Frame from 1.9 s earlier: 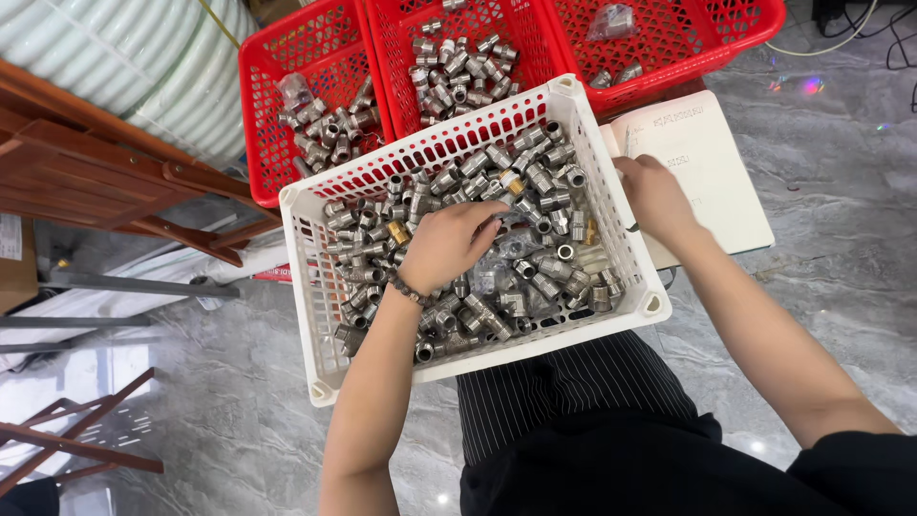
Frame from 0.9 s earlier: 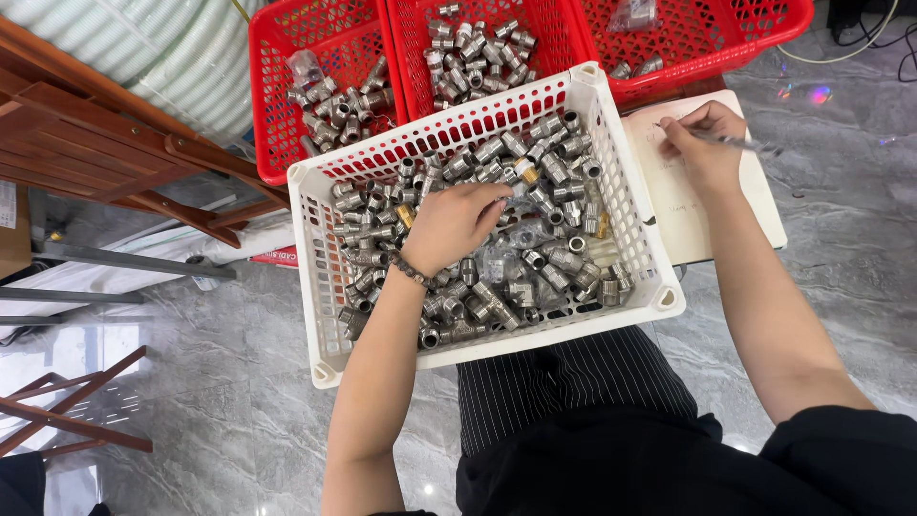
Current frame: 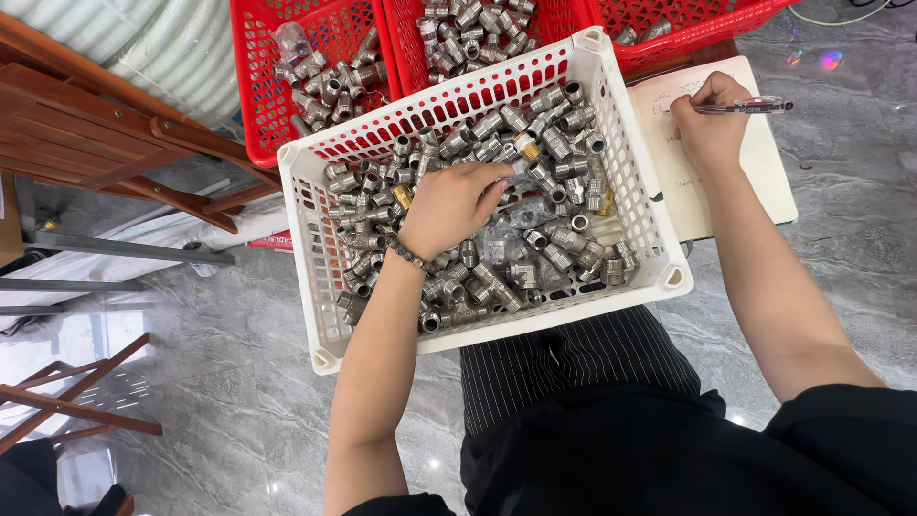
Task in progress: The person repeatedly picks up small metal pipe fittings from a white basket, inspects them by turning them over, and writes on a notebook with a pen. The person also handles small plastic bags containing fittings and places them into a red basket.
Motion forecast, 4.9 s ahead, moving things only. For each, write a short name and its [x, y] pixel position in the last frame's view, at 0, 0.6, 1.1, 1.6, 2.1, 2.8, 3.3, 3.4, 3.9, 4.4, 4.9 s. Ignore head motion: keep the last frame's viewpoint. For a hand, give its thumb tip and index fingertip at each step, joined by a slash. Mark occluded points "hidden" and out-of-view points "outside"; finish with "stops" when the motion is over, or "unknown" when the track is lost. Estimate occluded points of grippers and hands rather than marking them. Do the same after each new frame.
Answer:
silver threaded pipe fitting: hidden hidden hidden hidden hidden hidden [449, 144] [453, 137] [469, 123] [482, 140] [471, 115]
left hand: [500, 187]/[511, 176] [490, 198]/[498, 188] [498, 257]/[495, 224] [503, 247]/[496, 221] [454, 210]/[450, 201] [425, 192]/[422, 185] [465, 150]/[438, 134] [466, 145]/[449, 132] [470, 143]/[451, 116] [487, 149]/[472, 128] [462, 141]/[448, 109]
right hand: [676, 102]/[691, 113] [626, 158]/[626, 147] [647, 95]/[614, 79] [465, 169]/[460, 164] [487, 168]/[483, 167] [491, 160]/[486, 158] [476, 174]/[459, 140] [478, 163]/[463, 133] [490, 132]/[473, 107] [490, 141]/[463, 116] [488, 121]/[485, 95]

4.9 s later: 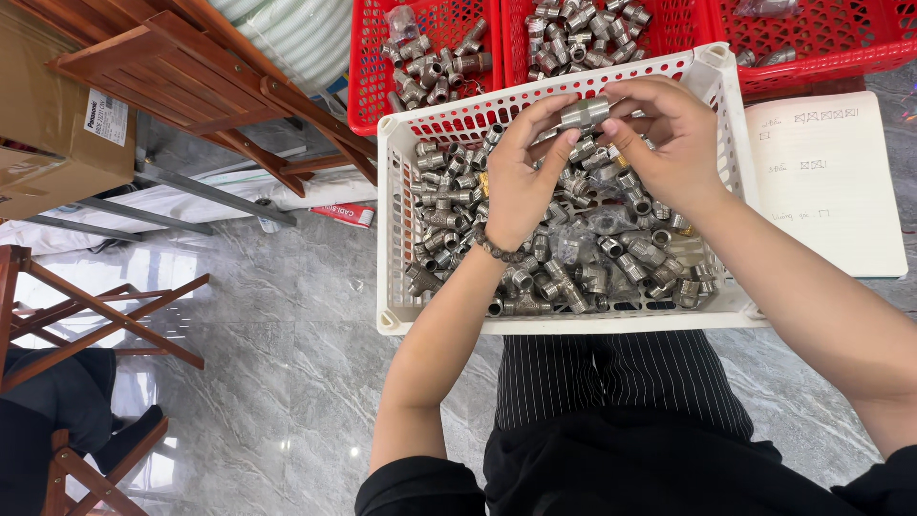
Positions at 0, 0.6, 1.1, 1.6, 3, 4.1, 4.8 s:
silver threaded pipe fitting: [585, 115] [585, 114] [584, 113] [587, 120] [560, 97] hidden hidden
left hand: [571, 138]/[564, 106] [572, 139]/[567, 101] [564, 133]/[557, 101] [565, 135]/[564, 109] [548, 93]/[548, 92] [560, 167]/[564, 152] [562, 187]/[571, 182]
right hand: [600, 124]/[603, 97] [603, 125]/[604, 101] [595, 130]/[599, 97] [600, 122]/[602, 119] [651, 288]/[649, 277] [759, 189]/[759, 171] [745, 199]/[727, 188]

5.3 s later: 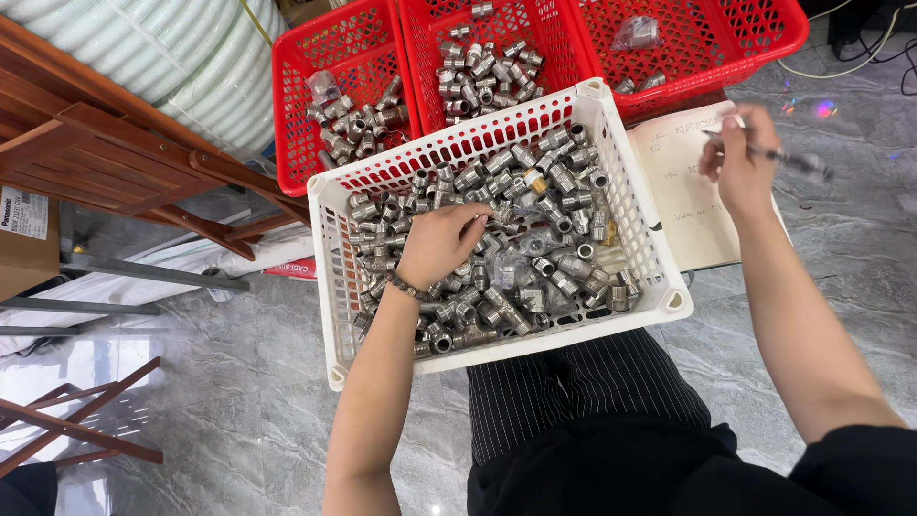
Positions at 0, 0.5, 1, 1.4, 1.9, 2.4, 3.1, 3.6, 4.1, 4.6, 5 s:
black and clear pen: [771, 153] [729, 139] [717, 143] [705, 171] hidden hidden hidden hidden hidden hidden hidden
left hand: [481, 221]/[492, 215] [483, 223]/[492, 216] [482, 223]/[494, 218] [480, 221]/[491, 216] [478, 225]/[485, 219] [463, 241]/[470, 238] [474, 209]/[463, 187] [474, 207]/[458, 185] [486, 211]/[475, 192] [469, 206]/[455, 186] [472, 208]/[468, 179]
right hand: [722, 121]/[716, 124] [667, 134]/[683, 148] [659, 142]/[677, 156] [655, 150]/[665, 150] [670, 172]/[642, 167] [502, 166]/[485, 154] [489, 205]/[480, 163] [488, 201]/[477, 179] [490, 205]/[474, 188] [491, 195]/[483, 160] [486, 214]/[485, 168]

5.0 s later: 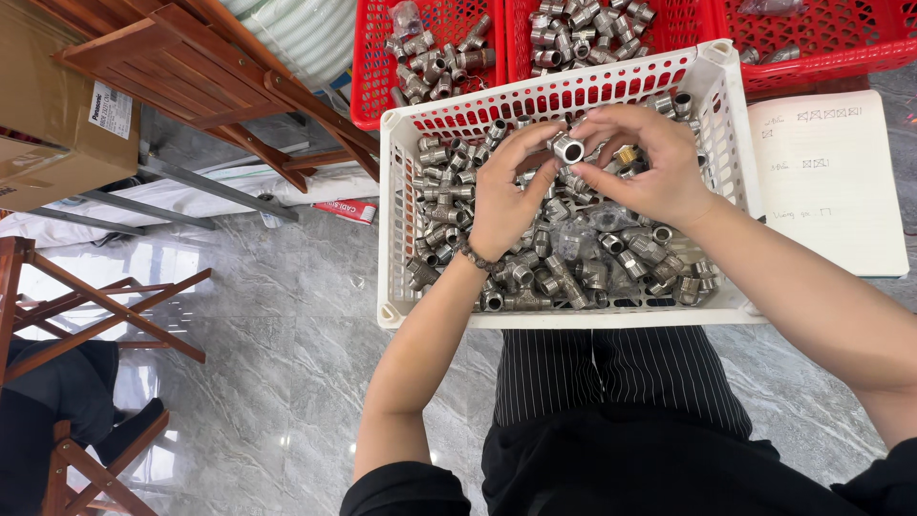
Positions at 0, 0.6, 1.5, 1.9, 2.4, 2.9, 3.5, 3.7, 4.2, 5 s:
silver threaded pipe fitting: [567, 148] [568, 141] [561, 143] [566, 137] [551, 136] [553, 137] hidden hidden hidden hidden
left hand: [553, 164]/[557, 132] [550, 162]/[546, 133] [533, 153]/[539, 137] [546, 159]/[545, 128] [530, 150]/[537, 132] [540, 147]/[546, 132] [589, 8]/[583, 32] outside/[583, 8] [563, 149]/[562, 142] [561, 176]/[565, 175]
right hand: [570, 173]/[583, 120] [582, 153]/[578, 127] [575, 158]/[570, 129] [582, 145]/[573, 135] [578, 191]/[579, 177] [644, 260]/[641, 238] [663, 257]/[663, 237] [669, 248]/[666, 232] [781, 153]/[774, 148] [730, 204]/[731, 193]

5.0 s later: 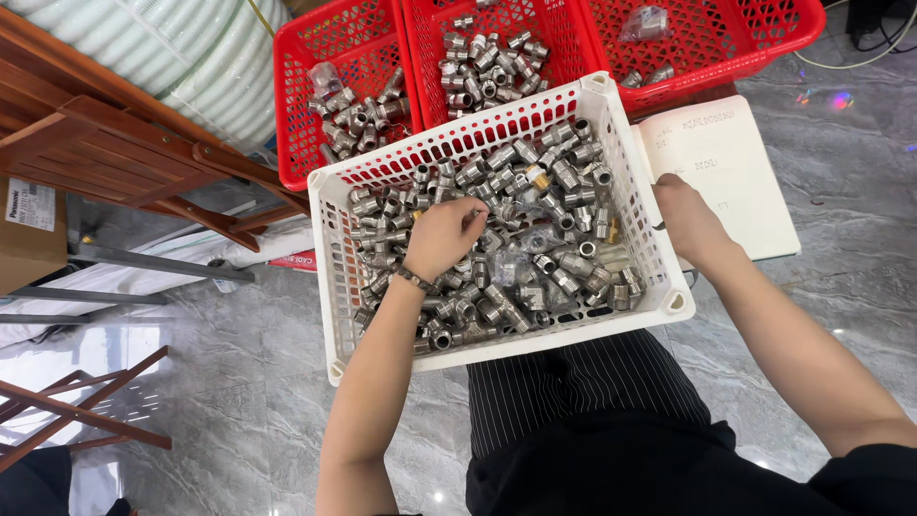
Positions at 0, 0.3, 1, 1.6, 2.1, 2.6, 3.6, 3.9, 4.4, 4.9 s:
black and clear pen: hidden [663, 160] [802, 125] [807, 119] [818, 120] [682, 191] hidden hidden hidden hidden
left hand: [481, 218]/[486, 216] [484, 216]/[490, 219] [485, 218]/[490, 219] [488, 220]/[493, 221] [487, 219]/[493, 222] [476, 208]/[482, 214] [469, 214]/[464, 213] [449, 183]/[447, 173] [460, 189]/[435, 167] [475, 199]/[460, 178]
right hand: [640, 219]/[640, 208] [665, 201]/[644, 186] [738, 90]/[755, 111] [749, 101]/[765, 120] [767, 97]/[780, 116] [669, 166]/[654, 156] [556, 99]/[544, 110] [481, 173]/[472, 137] [475, 188]/[465, 159] [475, 189]/[457, 163]

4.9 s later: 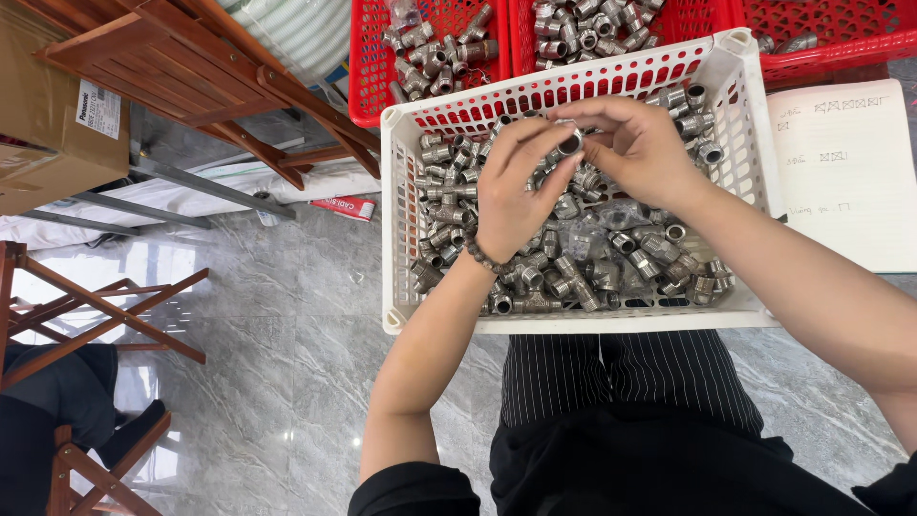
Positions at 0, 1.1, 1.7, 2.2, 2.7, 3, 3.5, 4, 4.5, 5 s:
silver threaded pipe fitting: [567, 142] [570, 121] [561, 122] [566, 123] [566, 125] [570, 126] [574, 146] [543, 131] [540, 95] [564, 11]
left hand: [572, 157]/[565, 129] [554, 149]/[548, 115] [543, 148]/[537, 115] [547, 152]/[539, 114] [544, 152]/[541, 120] [554, 158]/[544, 115] [556, 164]/[552, 157] [514, 129]/[535, 150] [518, 95]/[533, 117] [570, 18]/[552, 9]
right hand: [570, 147]/[556, 114] [581, 138]/[588, 101] [576, 143]/[575, 109] [585, 131]/[581, 104] [577, 146]/[577, 108] [581, 138]/[585, 117] [584, 130]/[593, 165] [756, 75]/[755, 92] [759, 195]/[766, 154] [767, 228]/[741, 224]

